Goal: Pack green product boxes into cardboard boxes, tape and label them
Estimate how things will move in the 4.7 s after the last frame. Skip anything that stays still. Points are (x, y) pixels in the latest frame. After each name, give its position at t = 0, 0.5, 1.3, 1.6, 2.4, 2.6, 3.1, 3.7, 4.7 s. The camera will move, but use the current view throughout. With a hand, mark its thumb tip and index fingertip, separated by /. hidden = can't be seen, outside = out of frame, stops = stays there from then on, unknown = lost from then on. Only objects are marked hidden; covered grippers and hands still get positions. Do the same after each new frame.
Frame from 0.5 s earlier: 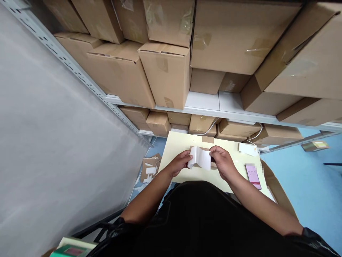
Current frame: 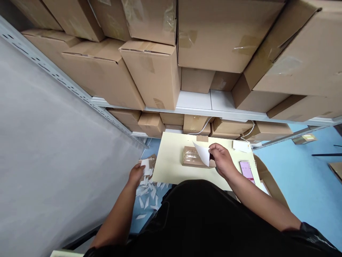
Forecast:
white shipping label: (203, 153) (202, 150) (210, 148) (209, 146) (200, 154) stops
white label backing sheet: (145, 166) (142, 155) hidden hidden hidden hidden hidden hidden hidden
left hand: (145, 166)/(145, 164) (144, 158)/(142, 156) (204, 150)/(205, 152) (204, 149)/(202, 151) (188, 155)/(189, 157) (188, 156)/(186, 157) (187, 155)/(186, 149) (190, 154)/(192, 149) (187, 164)/(185, 155)
right hand: (209, 150)/(209, 152) (210, 147)/(210, 149) (217, 147)/(217, 149) (215, 152)/(215, 155) (213, 159)/(213, 162) (213, 159)/(214, 162) (215, 159)/(215, 158) (210, 159)/(207, 152) (212, 165)/(212, 158)

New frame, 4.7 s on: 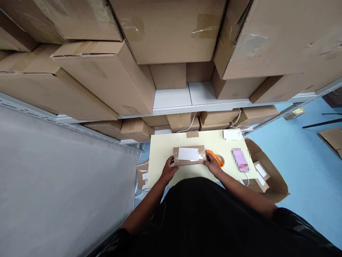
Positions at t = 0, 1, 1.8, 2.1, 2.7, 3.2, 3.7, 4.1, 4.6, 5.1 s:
small taped cardboard parcel: (190, 156) (185, 156) (251, 183) (314, 210) outside outside outside hidden hidden hidden
white shipping label: (189, 154) (185, 152) (247, 175) (310, 204) outside outside outside hidden hidden hidden
left hand: (178, 166)/(175, 156) (174, 163)/(170, 151) (214, 175)/(212, 157) (254, 190)/(251, 170) (318, 192)/(318, 175) (309, 174)/(304, 163) (296, 165)/(292, 158) (258, 149)/(254, 145) (235, 152)/(232, 148) (237, 167)/(232, 164)
right hand: (204, 161)/(203, 154) (203, 161)/(202, 151) (251, 186)/(251, 170) (293, 210)/(291, 191) outside outside (313, 200)/(309, 195) (271, 176)/(267, 170) (250, 163)/(245, 160) (255, 162)/(249, 160)

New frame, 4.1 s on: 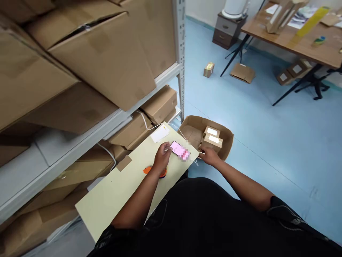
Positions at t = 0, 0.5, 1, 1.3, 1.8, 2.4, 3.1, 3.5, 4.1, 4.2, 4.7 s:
left hand: (172, 147)/(170, 143) (158, 164)/(156, 161) (164, 181)/(162, 178) (165, 201)/(162, 199) outside outside outside outside outside outside outside
right hand: (201, 154)/(197, 150) (187, 152)/(183, 151) (187, 150)/(184, 151) (181, 165)/(178, 168) (169, 225)/(167, 226) outside outside outside outside outside outside

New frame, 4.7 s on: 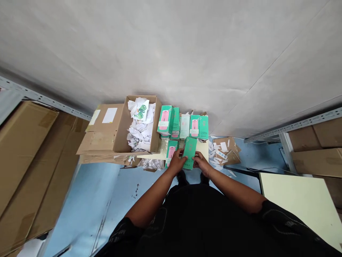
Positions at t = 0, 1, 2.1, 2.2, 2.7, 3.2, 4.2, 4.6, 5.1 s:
green product box: (189, 153) (217, 159) (325, 241) (328, 240) (321, 228) (313, 229) (329, 236) (330, 239) (332, 236)
left hand: (186, 157)/(185, 149) (217, 169)/(213, 159) outside outside (332, 235)/(341, 232) (326, 239)/(333, 234) outside outside outside
right hand: (192, 157)/(193, 155) (224, 168)/(223, 164) outside outside (337, 245)/outside (327, 248)/(335, 250) (341, 250)/outside outside (338, 250)/outside

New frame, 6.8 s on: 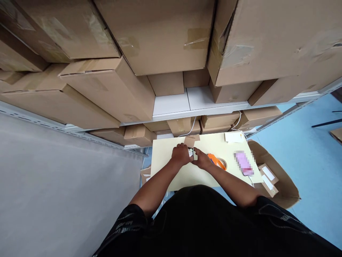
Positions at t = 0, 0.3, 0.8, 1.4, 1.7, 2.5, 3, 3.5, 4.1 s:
green product box: (191, 154) (190, 154) (189, 157) (189, 157) (188, 159) (189, 157) (187, 157) (188, 158) (187, 164)
left hand: (191, 157)/(187, 150) (191, 158)/(185, 151) (191, 161)/(185, 156) (190, 164)/(185, 158) (188, 165)/(184, 158) (189, 163)/(184, 156) (188, 159)/(182, 155) (182, 150)/(179, 145) (185, 151)/(186, 143)
right hand: (192, 162)/(192, 148) (192, 162)/(190, 149) (191, 164)/(190, 152) (189, 166)/(189, 154) (188, 167)/(189, 155) (187, 166)/(189, 153) (186, 163)/(188, 152) (187, 160)/(190, 147) (188, 163)/(188, 144)

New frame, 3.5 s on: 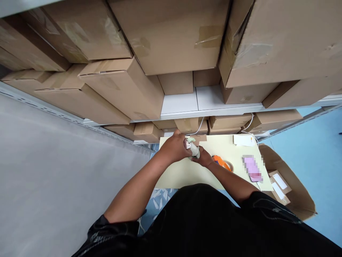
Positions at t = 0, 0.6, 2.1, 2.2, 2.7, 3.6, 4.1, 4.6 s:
white bottle with green strap: (192, 148) (194, 156) (195, 154) (194, 153) (190, 151) (191, 146) stops
left hand: (187, 150)/(184, 145) (190, 152)/(191, 144) (192, 162)/(186, 145) (193, 162)/(186, 145) (191, 156)/(186, 140) (191, 150)/(187, 141) (192, 150)/(189, 144) (193, 150)/(189, 144)
right hand: (192, 160)/(196, 147) (192, 164)/(193, 145) (197, 152)/(194, 141) (200, 150)/(195, 139) (199, 150)/(197, 140) (197, 149)/(195, 142) (200, 146)/(199, 139) (199, 145)/(198, 139)

